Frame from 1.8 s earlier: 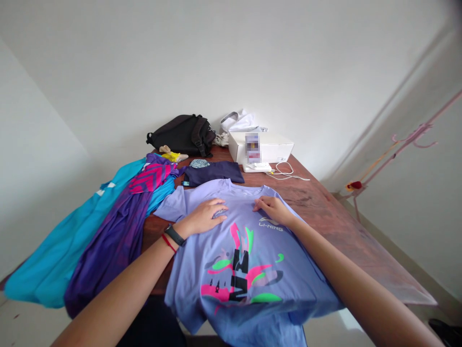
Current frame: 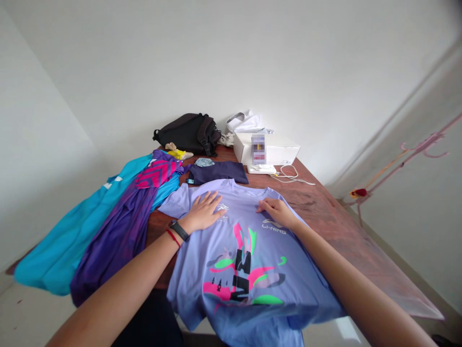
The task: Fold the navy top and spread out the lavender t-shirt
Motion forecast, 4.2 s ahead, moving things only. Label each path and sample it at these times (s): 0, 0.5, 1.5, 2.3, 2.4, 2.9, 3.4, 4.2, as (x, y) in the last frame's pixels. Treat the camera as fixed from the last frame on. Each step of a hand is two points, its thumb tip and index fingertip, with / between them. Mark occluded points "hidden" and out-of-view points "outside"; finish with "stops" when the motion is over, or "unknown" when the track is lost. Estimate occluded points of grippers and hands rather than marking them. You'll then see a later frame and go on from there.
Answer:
left hand: (225, 211)/(222, 197) (220, 206)/(212, 192) (233, 231)/(238, 211) stops
right hand: (259, 202)/(257, 213) (260, 201)/(256, 202) (250, 220)/(245, 205) unknown

